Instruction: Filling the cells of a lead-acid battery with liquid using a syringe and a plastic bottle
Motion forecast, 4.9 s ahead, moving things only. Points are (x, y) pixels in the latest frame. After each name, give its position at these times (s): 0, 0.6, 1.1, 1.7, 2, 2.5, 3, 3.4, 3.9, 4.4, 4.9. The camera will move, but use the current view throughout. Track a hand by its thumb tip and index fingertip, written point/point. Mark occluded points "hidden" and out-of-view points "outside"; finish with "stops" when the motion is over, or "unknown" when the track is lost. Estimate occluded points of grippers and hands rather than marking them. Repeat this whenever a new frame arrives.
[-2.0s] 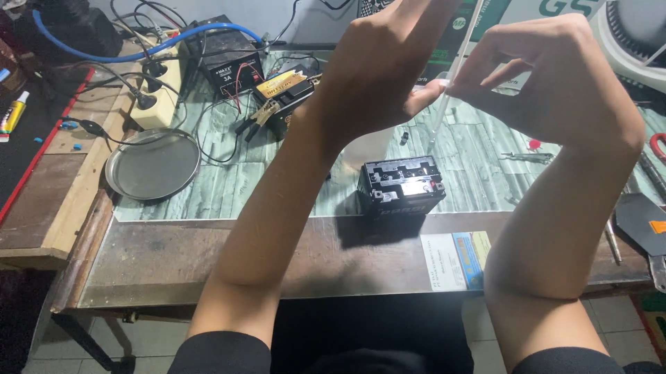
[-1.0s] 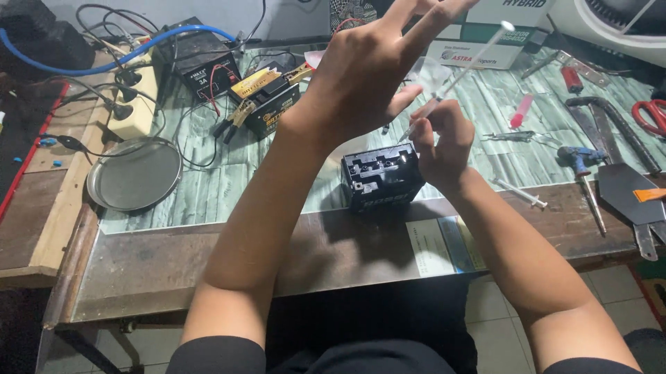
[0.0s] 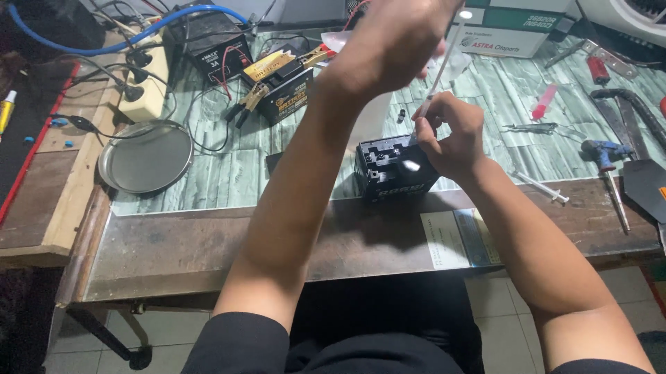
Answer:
long clear syringe: (435, 87) (437, 90) (434, 100) (429, 111) (428, 115) (430, 122) (469, 36) (380, 19) (374, 22) (371, 35) (372, 39)
left hand: outside/(446, 27) (491, 19)/(470, 53) (492, 29)/(466, 71) (482, 63)/(478, 76) (476, 86)/(488, 87) (474, 113)/(476, 102) (480, 41)/(492, 3) outside unknown
right hand: (423, 115)/(424, 121) (417, 127)/(422, 131) (418, 129)/(417, 132) (427, 121)/(427, 132) (423, 116)/(423, 117) (429, 117)/(424, 123) (441, 59)/(461, 79) (383, 29)/(405, 40) (375, 8)/(405, 26) (390, 27)/(387, 49) (377, 26)/(402, 44)

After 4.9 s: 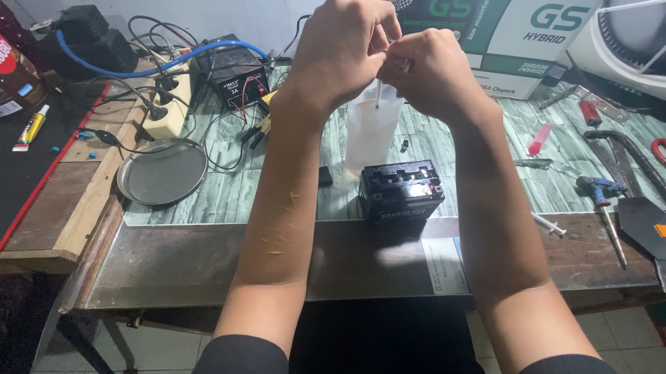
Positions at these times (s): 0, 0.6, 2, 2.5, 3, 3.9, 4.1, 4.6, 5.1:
long clear syringe: (380, 78) (380, 73) (411, 41) (457, 39) (531, 68) (502, 73) (502, 83) (503, 69) (472, 68)
black lead-acid battery with open cells: (401, 191) (401, 191) (401, 191) (401, 191) (401, 191) (401, 191) (401, 191) (405, 191) (389, 184)
left hand: (380, 51)/(392, 43) (379, 40)/(378, 39) outside (397, 121)/(383, 45) (373, 131)/(376, 52) (391, 127)/(368, 56) (426, 179)/(395, 109) (393, 218)/(384, 190) (377, 209)/(366, 183)
right hand: (384, 67)/(407, 83) (380, 71)/(383, 88) (390, 41)/(404, 25) (477, 17)/(484, 28) (618, 17)/(603, 58) (587, 8)/(530, 74) (629, 4)/(553, 69) outside/(535, 58) outside/(497, 64)

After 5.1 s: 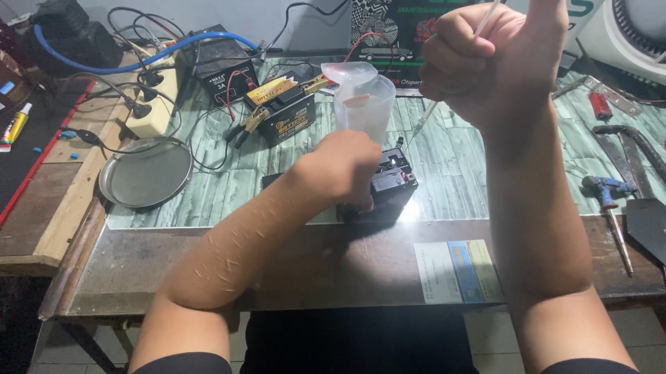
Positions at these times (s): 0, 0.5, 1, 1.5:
long clear syringe: (461, 60) (455, 78) (449, 91) (426, 91)
left hand: (367, 209)/(356, 182) (336, 200)/(350, 154) (345, 201)/(357, 168) (339, 198)/(350, 168)
right hand: outside/(491, 55) (513, 0)/(476, 65) (519, 20)/(471, 77) (446, 42)/(443, 88)

